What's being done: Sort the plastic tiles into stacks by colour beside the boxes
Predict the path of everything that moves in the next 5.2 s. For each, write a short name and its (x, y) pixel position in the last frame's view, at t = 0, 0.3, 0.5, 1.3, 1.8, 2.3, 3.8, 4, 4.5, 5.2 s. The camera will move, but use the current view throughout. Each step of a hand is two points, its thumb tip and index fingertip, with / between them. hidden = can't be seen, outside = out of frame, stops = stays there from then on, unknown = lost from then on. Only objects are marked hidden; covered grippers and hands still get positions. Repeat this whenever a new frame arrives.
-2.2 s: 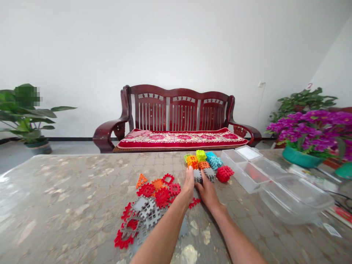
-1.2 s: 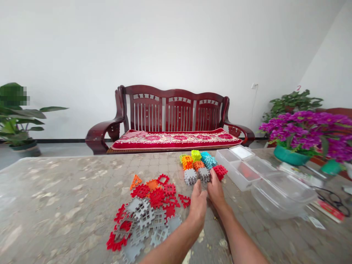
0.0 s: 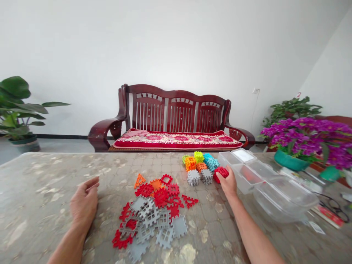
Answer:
left hand: (98, 185)/(100, 180) (100, 184)/(102, 179) (102, 184)/(105, 178) (102, 185)/(108, 179) (102, 186)/(108, 179) (101, 186)/(108, 179) (108, 188)/(114, 181) (113, 189)/(117, 183) (113, 190)/(118, 184) (114, 192)/(120, 185)
right hand: (218, 172)/(225, 165) (218, 174)/(228, 166) (221, 174)/(228, 165) (196, 169)/(184, 155) (194, 168)/(183, 156) (193, 168)/(183, 157) (180, 201)/(172, 195) (180, 201)/(171, 195) (182, 201)/(174, 194) (184, 198)/(179, 190)

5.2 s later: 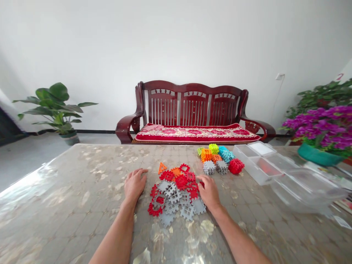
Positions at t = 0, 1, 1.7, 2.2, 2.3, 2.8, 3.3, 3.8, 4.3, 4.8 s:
red lattice square tile: (190, 177) (190, 176) (193, 177) (194, 176) (199, 172) (240, 162) (239, 162) stops
red lattice square tile: (181, 181) (181, 181) (181, 181) (181, 181) (181, 181) (181, 181) (181, 181) (181, 181) (181, 181) (189, 175)
right hand: (201, 184)/(196, 178) (191, 180)/(189, 168) (197, 181)/(192, 170) (196, 181)/(196, 167) (201, 177)/(203, 164) (240, 165)/(246, 156) (239, 164)/(244, 155) (218, 168)/(215, 162) (188, 186)/(176, 177) (193, 173)/(187, 170)

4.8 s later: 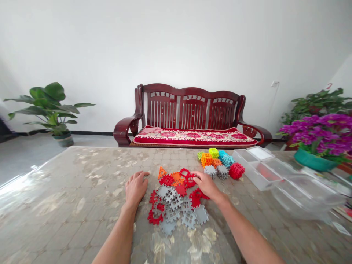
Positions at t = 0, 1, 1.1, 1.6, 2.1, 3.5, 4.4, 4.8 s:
red lattice square tile: (190, 180) (196, 178) (209, 171) (240, 166) (238, 166) (237, 166) (237, 166) hidden
red square frame tile: (184, 172) (184, 172) (184, 172) (184, 172) (184, 172) (184, 171) (189, 175) (223, 160)
right hand: (194, 178)/(188, 175) (199, 185)/(199, 168) (210, 177)/(213, 162) (240, 168)/(244, 160) (238, 168)/(240, 160) (186, 175)/(182, 174) (190, 179)/(188, 171) (222, 165)/(225, 157)

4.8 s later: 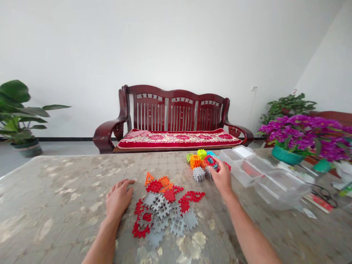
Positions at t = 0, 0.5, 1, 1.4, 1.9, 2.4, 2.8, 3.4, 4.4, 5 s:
red square frame tile: (211, 161) (226, 165) stops
solid red square tile: (170, 195) (170, 195) (170, 195) (169, 195) (171, 194) (184, 186) (183, 190) (183, 194) (179, 182) (178, 183)
right hand: (210, 166)/(213, 158) (226, 167)/(231, 160) (214, 169)/(214, 162) (177, 197)/(169, 185) (175, 198)/(168, 183) (188, 184)/(185, 178) (187, 184)/(180, 184) (181, 191)/(176, 190) (184, 186)/(176, 178) (181, 186)/(179, 180)

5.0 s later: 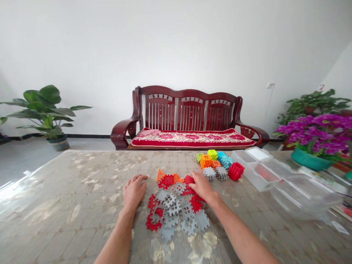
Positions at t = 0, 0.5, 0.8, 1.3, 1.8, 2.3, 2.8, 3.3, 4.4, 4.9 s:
solid red square tile: (189, 181) (190, 183) (213, 165) (238, 165) stops
pile of grey, red and orange tiles: (174, 205) (174, 205) (174, 205) (174, 205) (174, 205) (174, 205) (168, 201) (166, 194) (169, 184) (165, 181)
right hand: (192, 184)/(189, 178) (197, 185)/(192, 176) (217, 171)/(218, 158) (243, 170)/(244, 159) (237, 169)/(234, 161) (192, 205)/(188, 188) (171, 223)/(169, 196) (164, 212)/(154, 199) (179, 184)/(183, 174) (178, 192)/(186, 176)

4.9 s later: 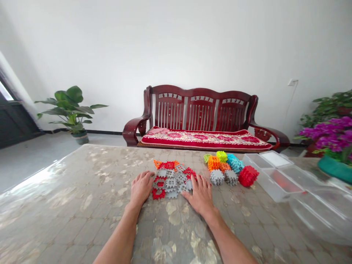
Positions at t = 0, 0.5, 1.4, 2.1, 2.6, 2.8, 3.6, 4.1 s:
solid grey square tile: (199, 199) (199, 199) (194, 184) (195, 181) (218, 173) stops
right hand: (184, 192)/(192, 177) (189, 186)/(188, 177) (192, 182)/(191, 175) (197, 186)/(199, 172) (218, 175)/(223, 165) (218, 176)/(223, 166) (174, 185)/(170, 176) (178, 178)/(174, 174)

